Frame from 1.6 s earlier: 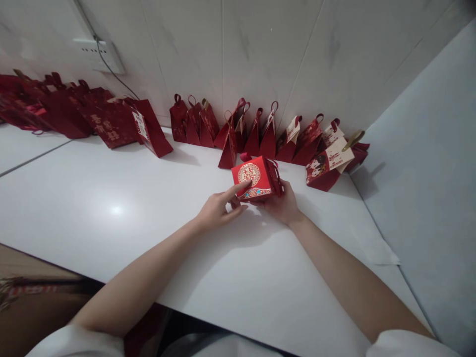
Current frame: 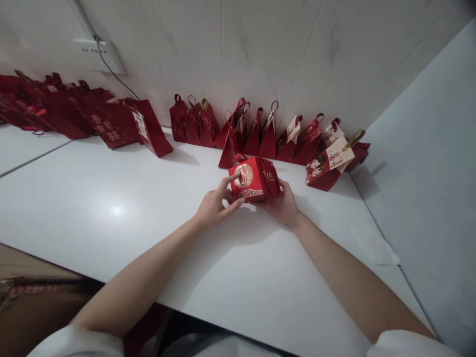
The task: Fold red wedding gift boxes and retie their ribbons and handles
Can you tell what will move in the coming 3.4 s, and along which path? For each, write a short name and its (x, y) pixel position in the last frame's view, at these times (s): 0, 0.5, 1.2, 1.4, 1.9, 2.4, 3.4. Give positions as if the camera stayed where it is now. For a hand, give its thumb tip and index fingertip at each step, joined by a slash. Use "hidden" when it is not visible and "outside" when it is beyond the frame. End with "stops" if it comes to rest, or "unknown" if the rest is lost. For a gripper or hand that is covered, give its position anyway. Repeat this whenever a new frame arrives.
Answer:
red gift box with gold round emblem and cord handle: (254, 179) (255, 178) (262, 186) (262, 182) (240, 172) (240, 175) (217, 199)
left hand: (242, 201)/(238, 176) (242, 203)/(239, 172) (247, 215)/(236, 171) (245, 208)/(237, 170) (232, 184)/(233, 176) (223, 184)/(224, 174) (214, 177)/(215, 160)
right hand: (274, 177)/(253, 178) (276, 177)/(253, 177) (280, 179)/(260, 177) (283, 177)/(264, 173) (277, 177)/(262, 179) (245, 213)/(241, 200) (261, 188)/(260, 182)

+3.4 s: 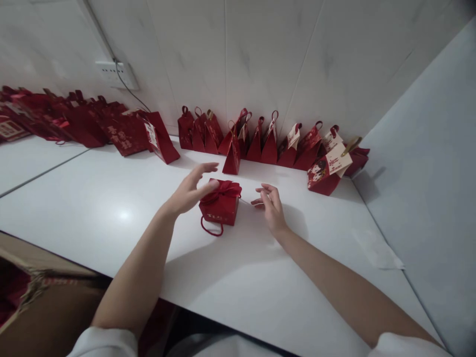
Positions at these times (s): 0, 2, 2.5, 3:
red gift box with gold round emblem and cord handle: (221, 202) hidden hidden outside
right hand: (263, 192)/(261, 186) outside outside outside

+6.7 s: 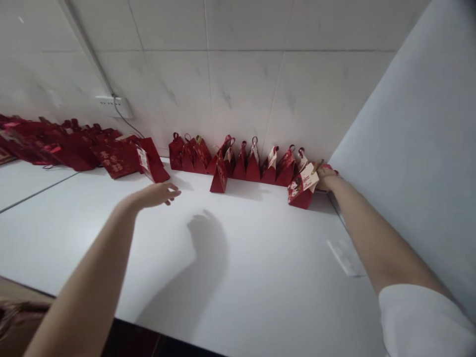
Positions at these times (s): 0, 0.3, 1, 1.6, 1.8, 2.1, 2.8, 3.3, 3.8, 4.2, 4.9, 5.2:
red square gift box with satin bow: hidden hidden hidden (242, 240) (227, 243) stops
left hand: (179, 191)/(177, 193) (210, 206)/(212, 200) (212, 210)/(216, 204) (220, 215)/(225, 201) (221, 253)/(233, 207) (216, 238)/(226, 213) (222, 230)/(207, 230) (220, 236)/(214, 235) (223, 235)/(214, 236) (220, 230)/(212, 231) (221, 237)/(226, 230) (222, 235)/(226, 232)

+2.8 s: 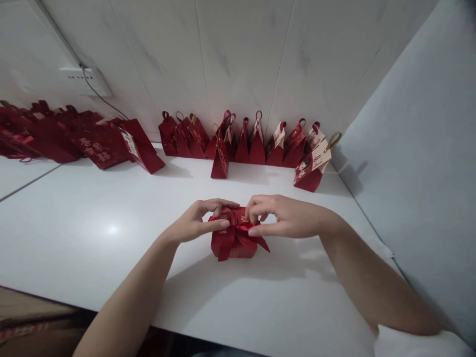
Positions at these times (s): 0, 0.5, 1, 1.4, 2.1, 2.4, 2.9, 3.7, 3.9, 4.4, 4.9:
left hand: (229, 224)/(211, 225) (227, 230)/(220, 229) (229, 228)/(219, 230) (226, 223)/(217, 224) (227, 231)/(232, 222) (228, 228)/(232, 224) (222, 229)/(226, 220) (223, 223)/(212, 230) (219, 223)/(212, 229) (230, 228)/(210, 231) (226, 217)/(220, 227)
right hand: (251, 234)/(260, 233) (239, 232)/(243, 223) (240, 226)/(240, 224) (239, 225)/(239, 223) (241, 226)/(240, 223) (240, 221)/(239, 223) (248, 224)/(241, 213) (244, 227)/(247, 233) (245, 228)/(250, 233) (241, 208)/(244, 219) (216, 256)/(218, 243)

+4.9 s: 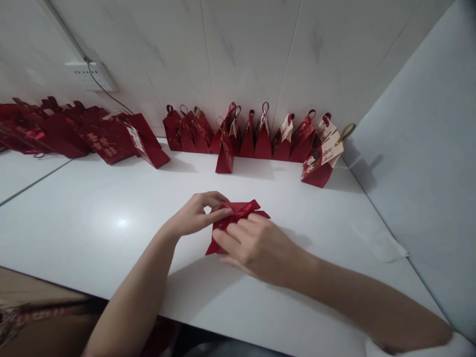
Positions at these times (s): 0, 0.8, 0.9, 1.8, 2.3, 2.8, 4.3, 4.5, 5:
left hand: (232, 211)/(225, 222) (235, 219)/(207, 218) (235, 218)/(208, 218) (236, 213)/(229, 211) (239, 224)/(237, 223) (232, 217)/(231, 214) (222, 215)/(212, 227) stops
right hand: (221, 250)/(223, 237) (219, 247)/(216, 252) (220, 247)/(217, 255) (255, 199)/(253, 203) (250, 213)/(257, 217) (262, 187)/(254, 184) (251, 213)/(265, 226) (252, 213)/(267, 225) (253, 211)/(269, 223)

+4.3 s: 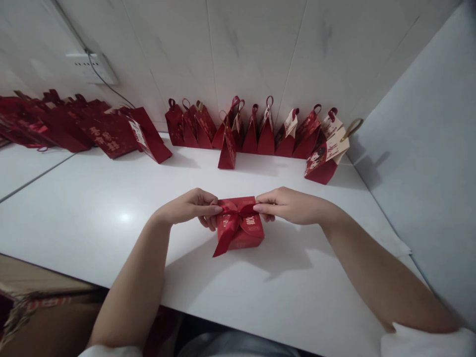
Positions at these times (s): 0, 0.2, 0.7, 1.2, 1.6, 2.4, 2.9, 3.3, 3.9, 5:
red square gift box with satin bow: (239, 222) (240, 222) (239, 221) (236, 213) (236, 214) (237, 214) (233, 191) (232, 186) (234, 184) (231, 191)
left hand: (224, 210)/(214, 221) (224, 211)/(214, 221) (222, 209)/(214, 219) (221, 203)/(210, 211) (220, 195)/(211, 201) (238, 206)/(234, 183) (226, 214)/(215, 161) (226, 205)/(219, 169) (228, 202)/(218, 170) (213, 180)/(228, 181)
right hand: (254, 208)/(268, 221) (254, 208)/(270, 220) (255, 206)/(271, 218) (255, 201)/(270, 213) (255, 203)/(269, 215) (249, 232)/(241, 188) (242, 211)/(250, 170) (258, 183)/(257, 191) (258, 182)/(255, 182) (249, 186)/(241, 177)

